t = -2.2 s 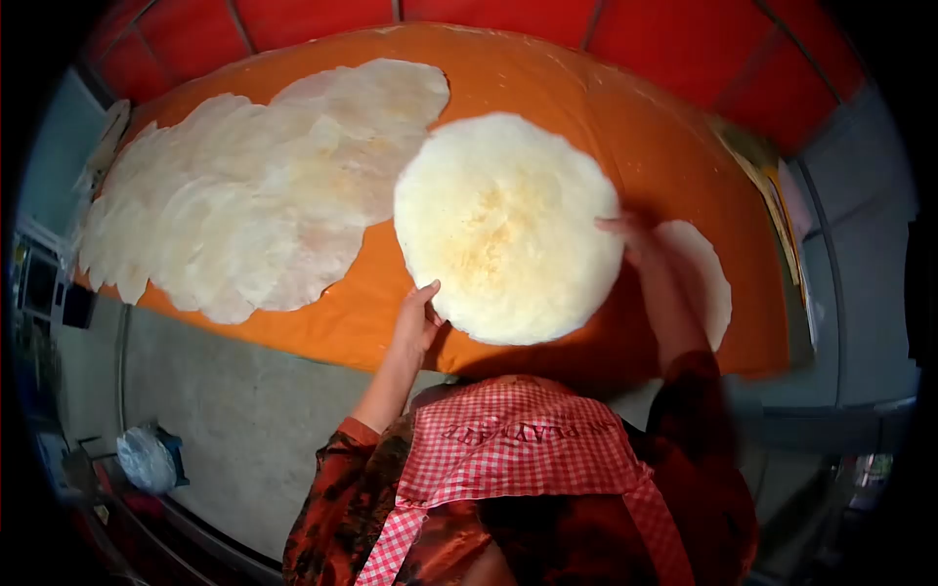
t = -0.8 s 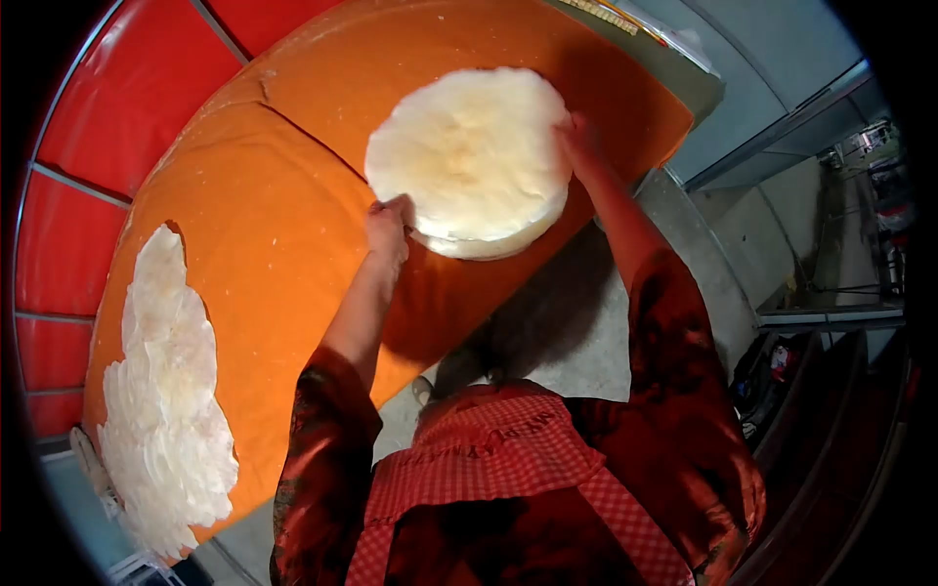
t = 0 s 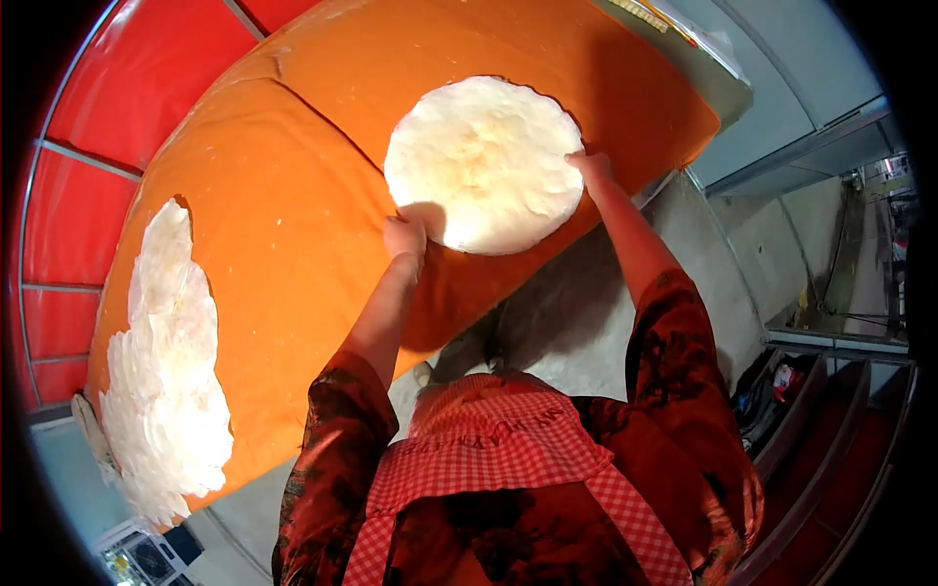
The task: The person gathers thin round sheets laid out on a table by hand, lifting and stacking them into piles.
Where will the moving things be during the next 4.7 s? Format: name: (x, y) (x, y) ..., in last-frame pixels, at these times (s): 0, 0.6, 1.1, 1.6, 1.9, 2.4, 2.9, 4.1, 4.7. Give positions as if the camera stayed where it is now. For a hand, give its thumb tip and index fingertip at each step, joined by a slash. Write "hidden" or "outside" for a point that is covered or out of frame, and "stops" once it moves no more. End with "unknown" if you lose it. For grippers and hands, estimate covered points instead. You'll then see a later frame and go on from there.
stack of thin round sheets: (485, 166) (500, 169) (473, 218) (317, 302) (289, 326) stops
bunch of thin round sheets: (169, 237) (169, 237) (169, 237) (169, 237) (169, 237) (177, 251) (201, 307) (202, 380) (208, 390)
left hand: (410, 216)/(405, 220) (422, 219)/(438, 219) (370, 238)/(364, 219) (264, 395)/(261, 386) (231, 444)/(229, 441) (238, 434)/(235, 434) (246, 438)/(241, 434) (206, 476)/(207, 473) (208, 470)/(207, 467)
right hand: (566, 158)/(576, 159) (591, 171)/(585, 164) (564, 258)/(558, 234) (374, 312)/(369, 287) (239, 318)/(235, 297) (169, 304)/(160, 300) (191, 372)/(188, 374) (190, 442)/(185, 438) (208, 462)/(204, 458)

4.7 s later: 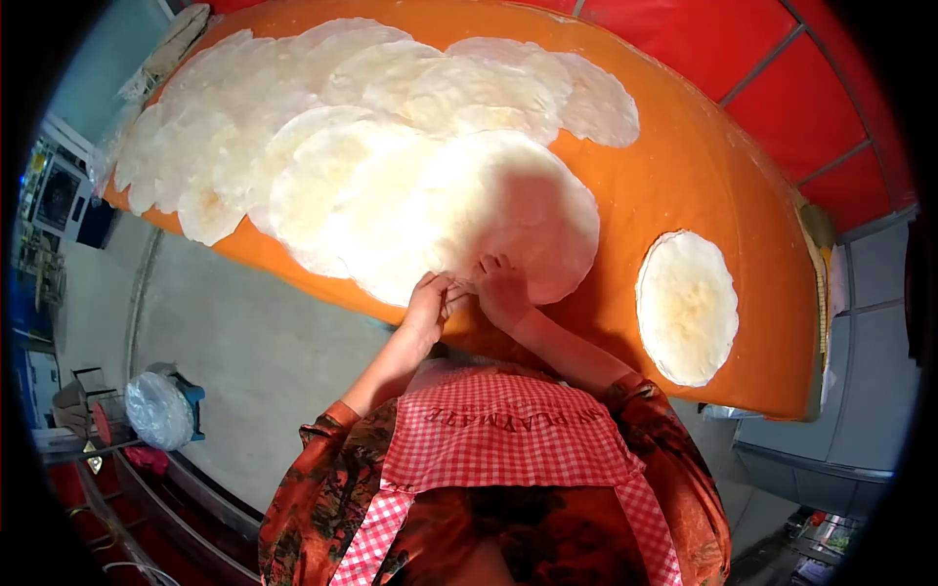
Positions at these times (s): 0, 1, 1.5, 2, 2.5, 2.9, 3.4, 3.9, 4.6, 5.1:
bunch of thin round sheets: (509, 217) (435, 217) (431, 217) (429, 198) (474, 70) (492, 107) (490, 107) (492, 102) (497, 165) (498, 208)
left hand: (447, 280)/(453, 277) (361, 287)/(364, 282) (366, 289)/(373, 282) (369, 266)/(380, 256) (421, 59)/(430, 51) (426, 139)/(433, 137) (428, 125)/(437, 122) (427, 114)/(442, 111) (429, 148)/(442, 148) (440, 212)/(446, 207)
right hand: (481, 281)/(481, 271) (400, 276)/(401, 271) (377, 286)/(380, 270) (392, 250)/(392, 248) (509, 52)/(478, 34) (497, 140)/(491, 128) (479, 153)/(485, 123) (486, 141)/(482, 120) (504, 216)/(501, 203) (604, 148)/(599, 145)

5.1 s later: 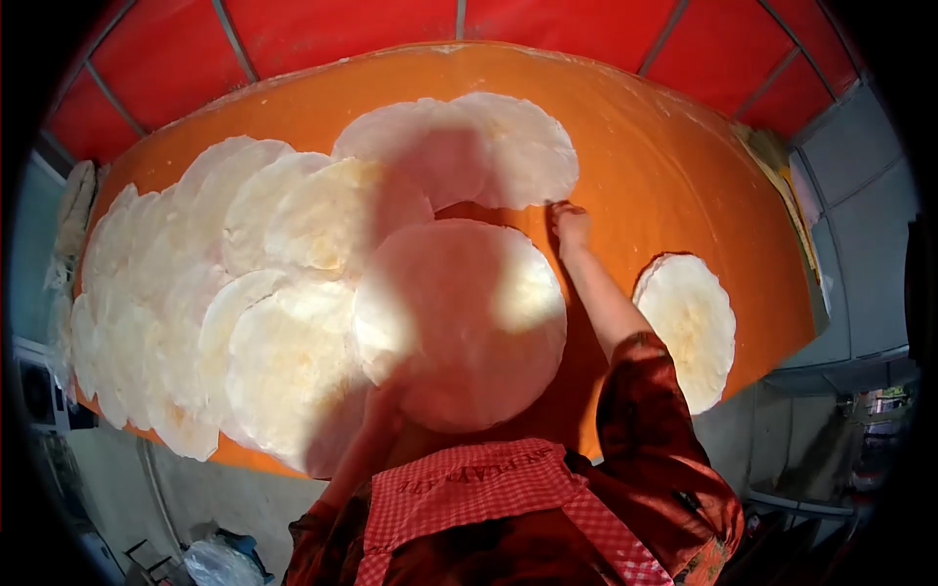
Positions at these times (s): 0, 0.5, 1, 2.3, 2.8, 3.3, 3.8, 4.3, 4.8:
bunch of thin round sheets: (460, 324) (453, 323) (437, 354) (433, 344) (426, 345) (423, 348) (421, 348) (426, 348) (430, 344)
thin round sheet: (520, 149) (519, 127) (476, 194) (415, 354) (404, 356) (399, 360) (395, 362) (404, 362) (411, 357)
left hand: (406, 381)/(410, 368) (407, 387)/(413, 378) (394, 400)/(403, 375) stops
right hand: (552, 212)/(545, 212) (554, 78)/(555, 77) (563, 18)/(539, 16) (439, 394)/(432, 376) (411, 382)/(399, 363) (402, 387)/(402, 385) (439, 417)/(421, 379) (451, 418)/(441, 394) (460, 409)/(452, 397)

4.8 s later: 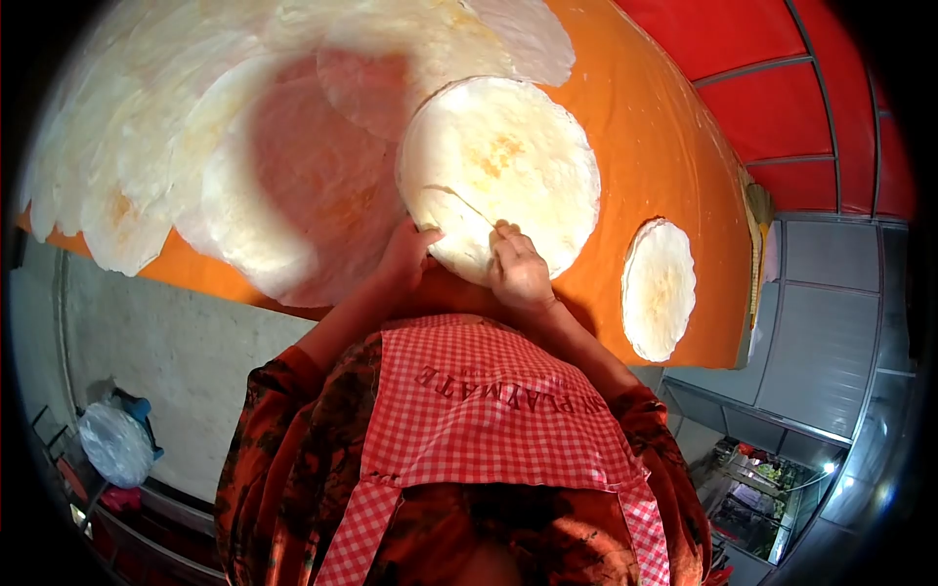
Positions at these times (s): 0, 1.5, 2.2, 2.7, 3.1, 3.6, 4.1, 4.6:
bunch of thin round sheets: (500, 180) (511, 154) (549, 215) (564, 222) (564, 221) (551, 236) (567, 246) (574, 252)
left hand: (442, 230)/(450, 215) (439, 198)/(461, 194) (432, 205)/(456, 208) (494, 244)/(494, 228) (474, 238)/(472, 231) (468, 237)/(453, 224) (471, 239)/(467, 230) (484, 241)/(486, 220)
right hand: (499, 257)/(498, 242) (526, 213)/(504, 180) (595, 261)/(589, 251) (621, 241)/(612, 242) (618, 215)/(610, 207) (599, 227)/(594, 227) (614, 270)/(605, 261) (602, 278)/(609, 264)

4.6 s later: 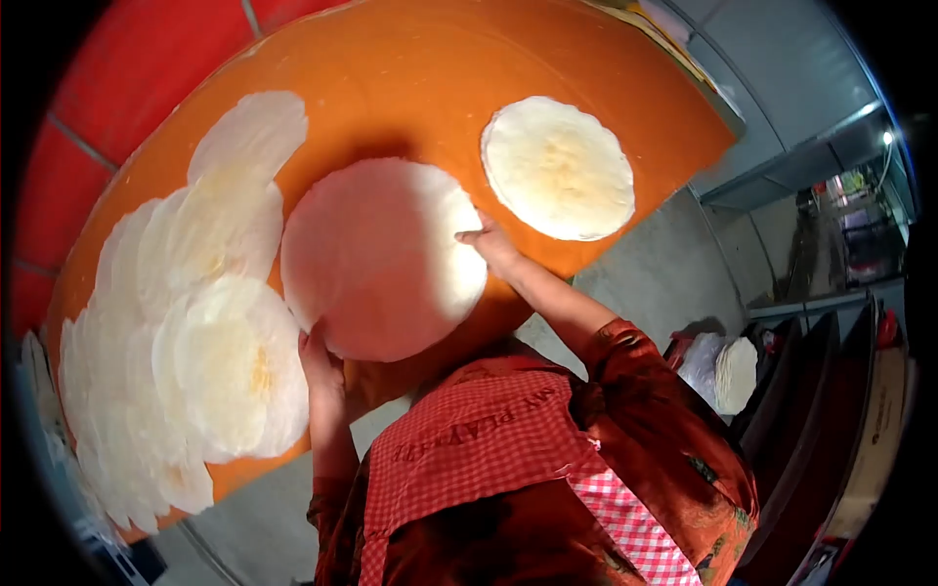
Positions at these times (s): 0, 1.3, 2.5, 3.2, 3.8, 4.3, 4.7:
bunch of thin round sheets: (384, 259) (586, 158) (570, 157) (495, 194) stops
thin round sheet: (251, 139) (251, 139) (251, 139) (249, 141) (317, 149) (291, 125) (189, 217)
left hand: (324, 322)/(319, 304) (503, 186)/(504, 186) (445, 216)/(430, 196) (357, 306)/(350, 300) (354, 304)/(347, 297) (353, 310)/(343, 301) (228, 347)/(223, 338)
right hand: (457, 234)/(457, 213) (639, 165)/(632, 159) (605, 158)/(597, 152) (284, 149)/(272, 147) (342, 168)/(337, 161) (272, 106)/(275, 105) (198, 259)/(194, 252)

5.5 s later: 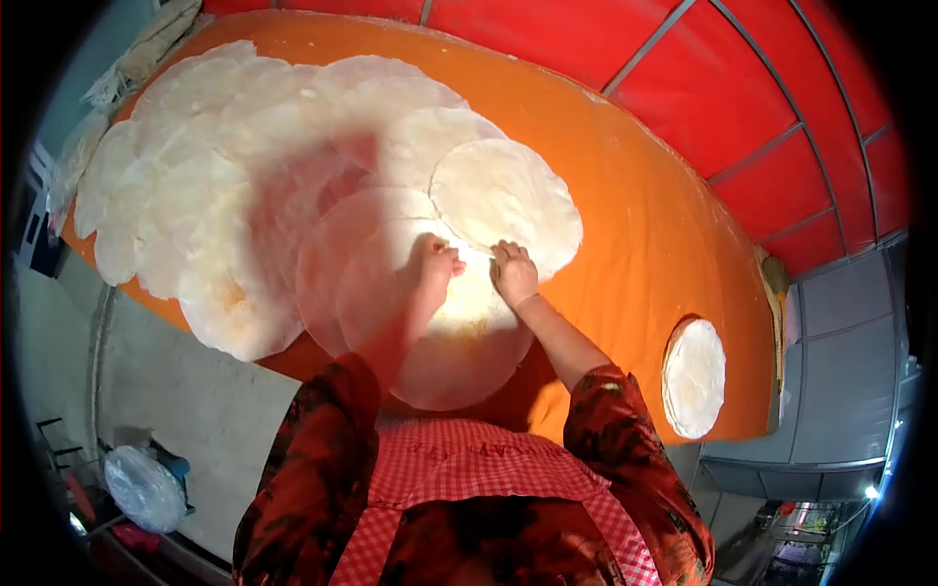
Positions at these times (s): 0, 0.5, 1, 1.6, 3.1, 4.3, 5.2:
thin round sheet: (506, 205) (530, 218) (535, 220) (388, 298) (291, 224) (290, 260) (261, 229)
thin round sheet with a golden spot: (435, 312) (435, 312) (435, 312) (435, 312) (394, 280) hidden hidden
left hand: (453, 249)/(448, 245) (453, 240)/(453, 246) (480, 235)/(481, 235) (358, 362)/(348, 345) (299, 324)/(294, 314) (308, 328)/(323, 322) (314, 286)/(328, 287)
right hand: (494, 266)/(495, 248) (495, 264)/(496, 253) (494, 263)/(498, 243) (439, 360)/(436, 347) (420, 289)/(405, 263) (367, 356)/(362, 329) (366, 319)/(366, 294)

